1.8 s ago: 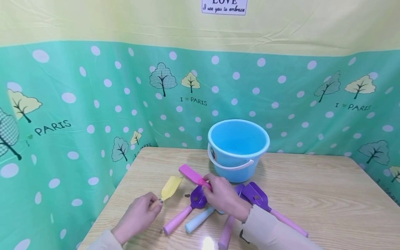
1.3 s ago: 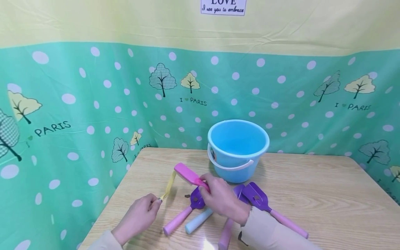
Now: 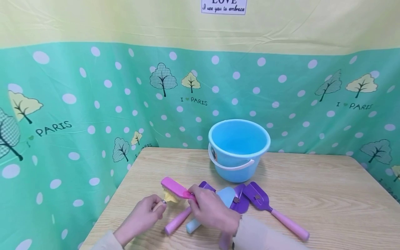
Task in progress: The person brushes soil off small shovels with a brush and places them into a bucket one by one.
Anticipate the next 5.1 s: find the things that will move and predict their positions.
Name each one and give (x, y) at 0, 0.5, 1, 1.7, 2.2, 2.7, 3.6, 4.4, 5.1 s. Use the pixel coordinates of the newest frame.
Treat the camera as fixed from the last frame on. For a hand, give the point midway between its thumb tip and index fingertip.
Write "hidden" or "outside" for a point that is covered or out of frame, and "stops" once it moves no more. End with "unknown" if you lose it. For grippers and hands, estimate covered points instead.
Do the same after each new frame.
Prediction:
small yellow shovel: (169, 198) (172, 198) (174, 196) (170, 198) (170, 198) (171, 199) (172, 195) (173, 191) (175, 182)
pink brush: (183, 192) (190, 189) (194, 187) (181, 191) (184, 194) (190, 192) (199, 186) (209, 186) (220, 195)
left hand: (162, 209) (163, 210) (162, 211) (162, 209) (161, 211) (161, 211) (160, 210) (162, 203) (165, 194)
right hand: (185, 199) (190, 195) (195, 193) (184, 197) (186, 201) (191, 198) (199, 192) (211, 192) (224, 200)

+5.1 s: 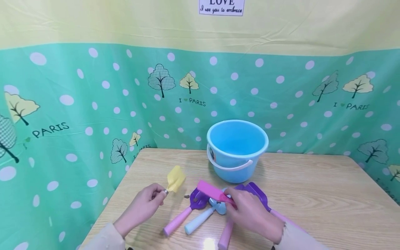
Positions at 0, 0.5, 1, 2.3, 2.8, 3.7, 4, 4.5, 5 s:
small yellow shovel: (173, 183) (175, 173) (180, 159) (225, 137) (236, 143) (238, 152) (238, 153) (237, 150) (234, 152)
pink brush: (219, 195) (226, 198) (232, 202) hidden (241, 205) (249, 206) (250, 206) stops
left hand: (163, 195) (164, 185) (168, 170) (217, 141) (225, 146) (229, 149) stops
right hand: (223, 201) (231, 205) (238, 208) unknown

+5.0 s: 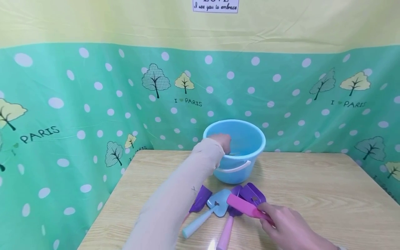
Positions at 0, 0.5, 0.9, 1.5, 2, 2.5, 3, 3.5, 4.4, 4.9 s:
left hand: (226, 149) (225, 150) (225, 146) (217, 146) (211, 153) (205, 175) (198, 195) (191, 208) (183, 221) (182, 222)

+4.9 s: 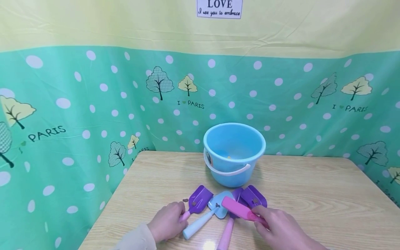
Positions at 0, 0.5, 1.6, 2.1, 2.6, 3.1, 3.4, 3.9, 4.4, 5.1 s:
pink brush: (244, 212) (242, 211) (231, 205) (216, 201) (205, 202) (203, 205) (204, 204) (208, 200) (211, 196) (203, 201)
right hand: (252, 221) (250, 220) (238, 213) (221, 208) (209, 208) (207, 210) (207, 209) (211, 205) (214, 201) (207, 207)

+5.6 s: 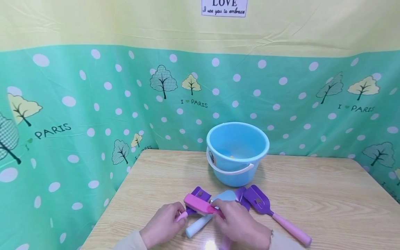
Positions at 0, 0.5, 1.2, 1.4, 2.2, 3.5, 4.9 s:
pink brush: (206, 208) (211, 202) (218, 194) (218, 193) (207, 208) (217, 194) (215, 192)
right hand: (210, 213) (215, 207) (220, 200) (220, 198) (210, 214) (220, 200) (218, 200)

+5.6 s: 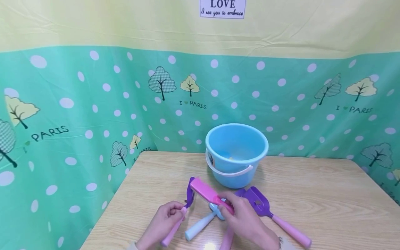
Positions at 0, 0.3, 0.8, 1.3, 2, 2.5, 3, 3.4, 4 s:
pink brush: (212, 195) (208, 199) (202, 206) (208, 199) (215, 193) (204, 202) (207, 202) (211, 198) (208, 198)
purple shovel with pink handle: (185, 208) (185, 209) (186, 213) stops
right hand: (215, 204) (211, 208) (206, 214) (211, 209) (217, 202) (209, 209) (211, 210) (215, 206) (213, 206)

